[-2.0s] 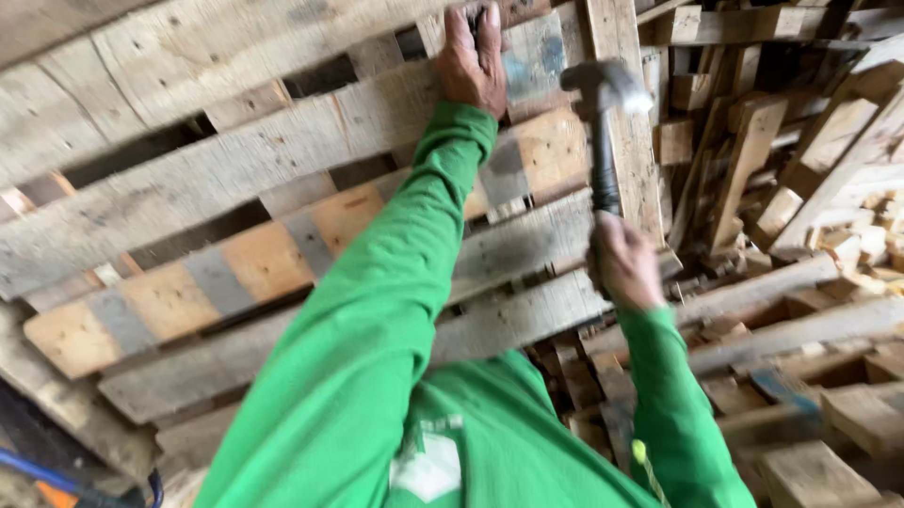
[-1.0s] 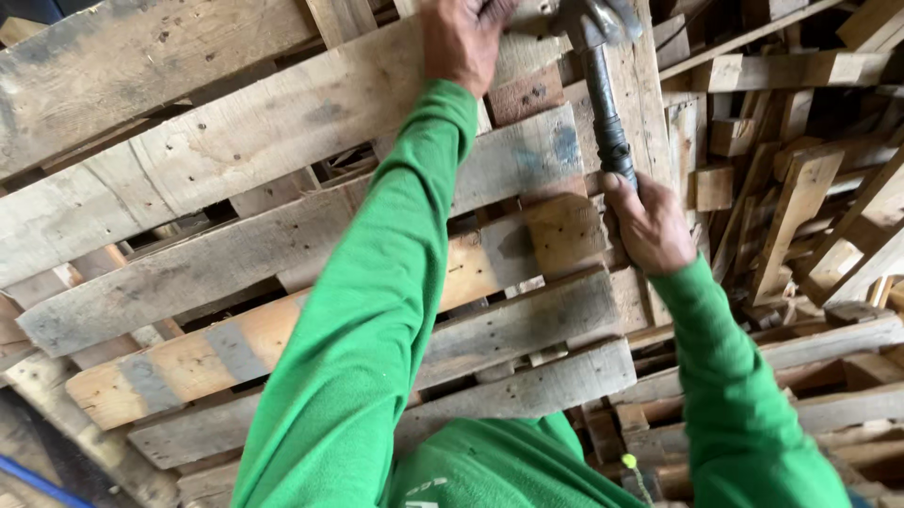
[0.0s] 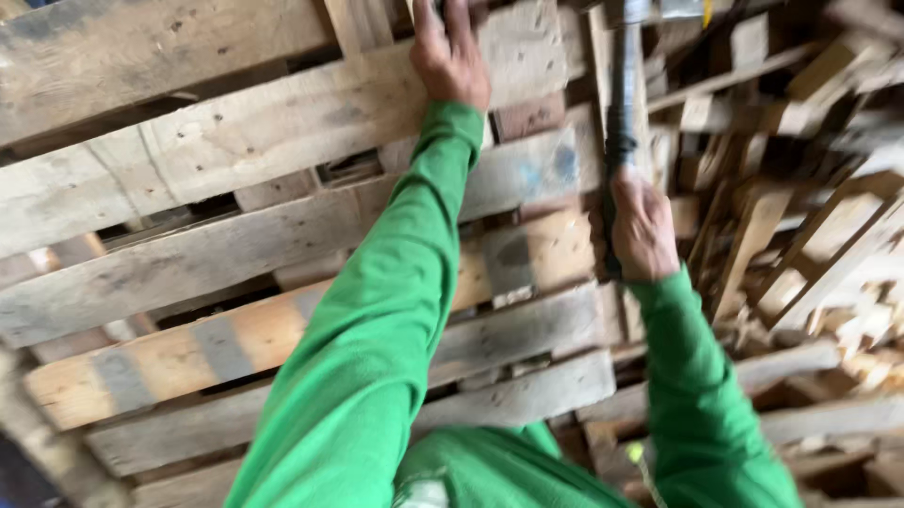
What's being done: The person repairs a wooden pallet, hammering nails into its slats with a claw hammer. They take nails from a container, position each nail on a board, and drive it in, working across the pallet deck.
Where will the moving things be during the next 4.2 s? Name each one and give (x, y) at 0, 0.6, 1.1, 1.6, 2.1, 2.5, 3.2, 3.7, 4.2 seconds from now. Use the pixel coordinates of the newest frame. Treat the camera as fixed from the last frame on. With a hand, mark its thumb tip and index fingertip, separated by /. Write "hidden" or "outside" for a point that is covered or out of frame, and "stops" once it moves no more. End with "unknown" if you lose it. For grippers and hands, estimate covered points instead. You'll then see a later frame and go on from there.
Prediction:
claw hammer with black grip: (621, 113) (684, 98) (622, 112) (582, 143) (580, 160) (579, 153) (592, 139) (841, 250) hidden
small bunch of nails: hidden hidden outside (465, 77) hidden hidden (484, 46) hidden hidden
left hand: outside (452, 3)/outside (470, 0)/outside (450, 38)/(468, 30) (490, 6)/(493, 19) (498, 13)/(494, 10) (511, 36)/(506, 18) (417, 7)/(420, 15) (417, 1)/outside
right hand: (630, 176)/(608, 205) (685, 184)/(661, 212) (632, 172)/(627, 205) (595, 204)/(576, 231) (573, 218)/(574, 233) (572, 220)/(570, 230) (568, 206)/(565, 208) (824, 216)/(776, 202) outside/(849, 193)

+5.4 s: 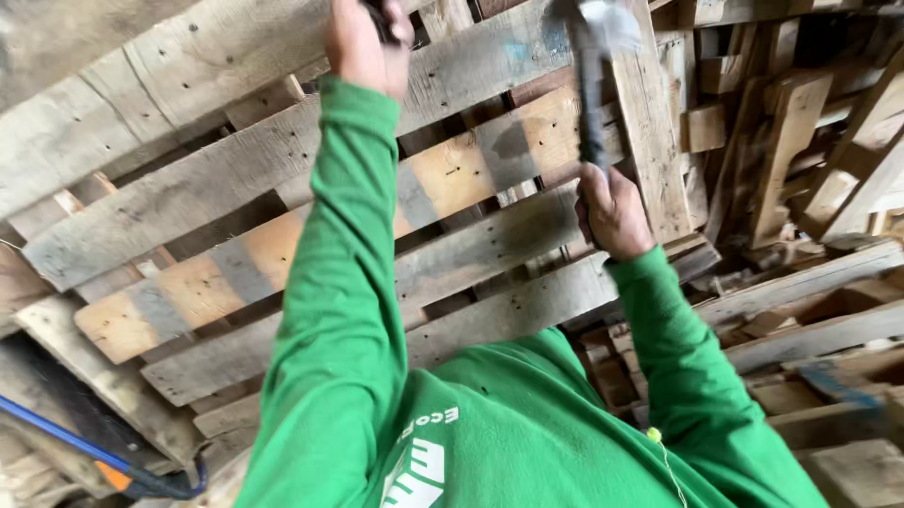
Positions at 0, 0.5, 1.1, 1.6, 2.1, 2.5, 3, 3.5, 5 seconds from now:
claw hammer with black grip: (590, 106) (607, 267) (583, 267) (572, 274) (581, 277) (644, 277) (748, 369) hidden (608, 348)
small bunch of nails: hidden (440, 223) (514, 207) (537, 168) (559, 156) (569, 160) hidden hidden (576, 182)
right hand: (604, 160)/(594, 184) (590, 304)/(578, 313) (557, 311)/(548, 320) (554, 316)/(541, 327) (561, 319)/(550, 320) (600, 320)/(584, 318) (695, 362)/(652, 339) outside/(849, 396) (567, 374)/(568, 361)

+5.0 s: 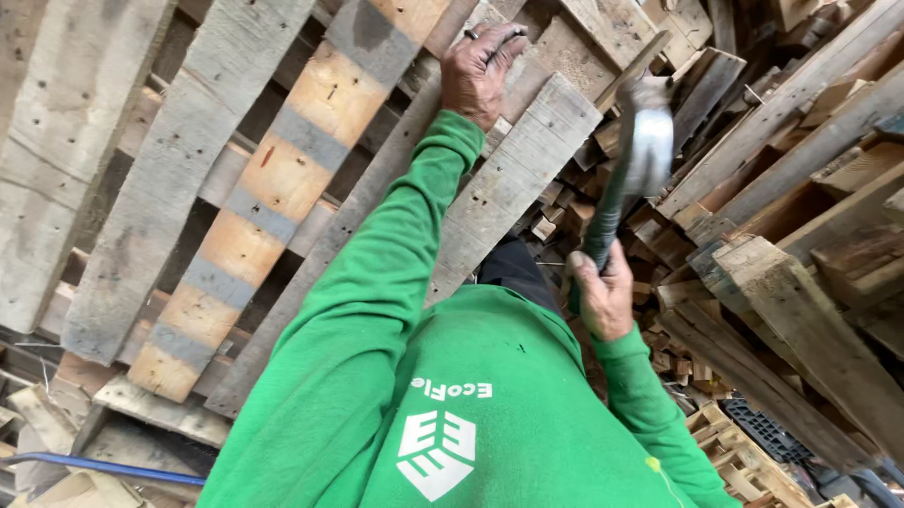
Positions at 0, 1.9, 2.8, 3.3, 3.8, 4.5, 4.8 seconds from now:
claw hammer with black grip: (612, 205) hidden (559, 157) (594, 174) (587, 182) (635, 193) (756, 223)
small bunch of nails: (497, 48) (441, 51) (424, 136) (476, 165) (511, 88) (538, 96) (518, 80)
left hand: (523, 44)/(518, 27) (449, 49)/(451, 42) (414, 117)/(416, 103) (461, 133)/(479, 136) (534, 81)/(528, 65) (556, 93)/(552, 75) (528, 70)/(527, 46)

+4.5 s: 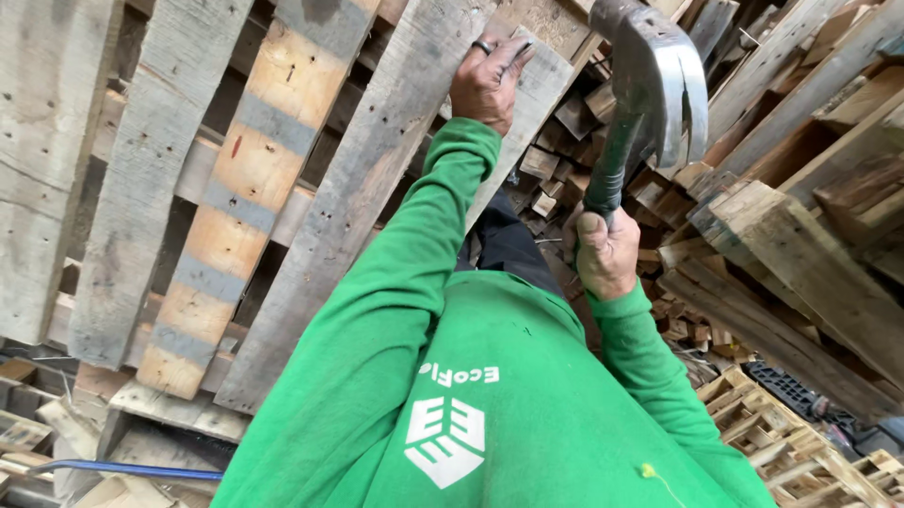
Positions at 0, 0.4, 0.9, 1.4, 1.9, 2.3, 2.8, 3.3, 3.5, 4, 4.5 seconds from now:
claw hammer with black grip: (619, 148) (741, 160) (897, 215) outside (749, 129) (546, 151) (556, 145) (565, 151) (568, 174) (570, 194) (563, 208)
small bunch of nails: (511, 59) (488, 45) (422, 19) (429, 21) (429, 48) (429, 69) (430, 94) (440, 142) (450, 130) (477, 101) (506, 70)
left hand: (530, 53)/(523, 35) (497, 32)/(494, 7) (434, 8)/outside (439, 10)/(434, 3) (435, 2)/outside outside (422, 66)/(420, 48) (447, 139)/(448, 128) (433, 134)/(433, 130) (438, 119)/(437, 103) (523, 70)/(521, 53)
right hand: (588, 215)/(574, 220) (681, 223)/(642, 214) (824, 213)/(757, 211) (833, 215)/(787, 214) (722, 185)/(685, 195) (547, 208)/(541, 230) (554, 222)/(543, 227) (558, 213)/(554, 230) (543, 225)/(540, 242) (540, 246)/(536, 250) (538, 250)/(531, 255)

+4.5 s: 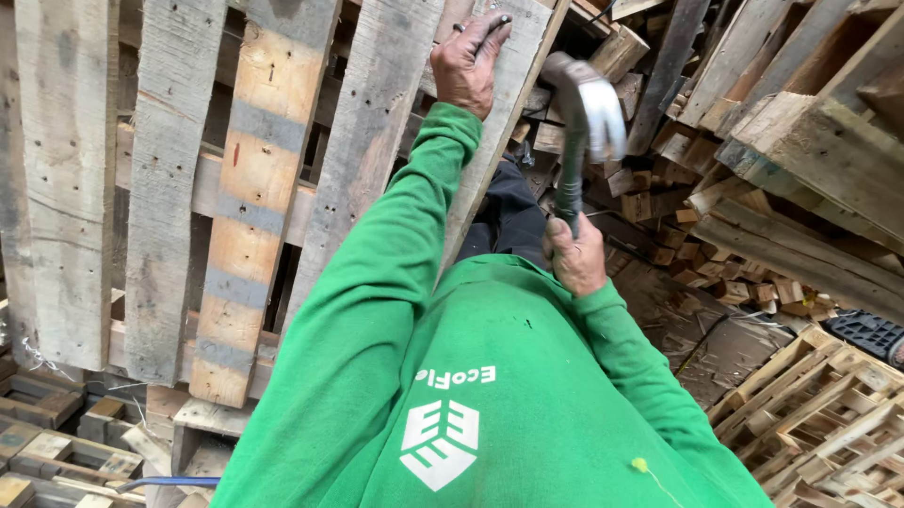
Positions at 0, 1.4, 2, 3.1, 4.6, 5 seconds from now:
claw hammer with black grip: (572, 167) (895, 167) hidden (766, 191) (307, 254) (307, 254)
left hand: (506, 29)/(500, 12) (475, 80)/(462, 73) (474, 85)/(460, 77) (494, 157)/(457, 120) (366, 251)/(344, 257) (295, 408)/(296, 410)
right hand: (552, 214)/(548, 222) (850, 117)/(794, 131) outside (730, 205)/(681, 159) (385, 265)/(366, 274) (358, 372)/(351, 378)

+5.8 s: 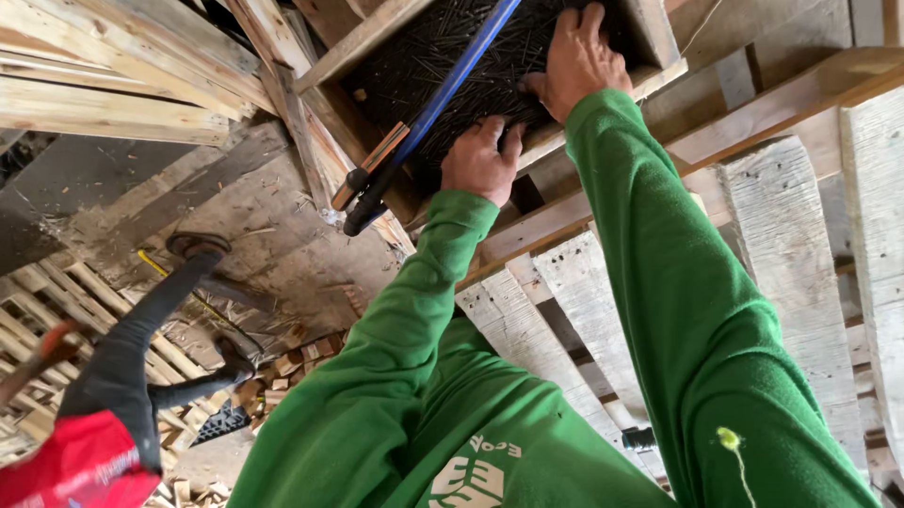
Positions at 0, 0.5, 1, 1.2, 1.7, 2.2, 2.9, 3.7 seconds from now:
handful of dark nails: (534, 59) (526, 61) (548, 54) (533, 51) (524, 61) (527, 64) (540, 68) (607, 318)
left hand: (520, 125)/(505, 124) (520, 115)/(506, 116) (505, 22)/(522, 14) outside outside outside/(529, 14) outside/(540, 30) (646, 275)/(645, 285)
right hand: (534, 83)/(570, 19) (532, 82)/(539, 57) (540, 72)/(542, 51) (536, 64)/(544, 40) (565, 65)/(560, 57) (545, 84)/(544, 60) (602, 117)/(598, 97) (612, 343)/(617, 345)

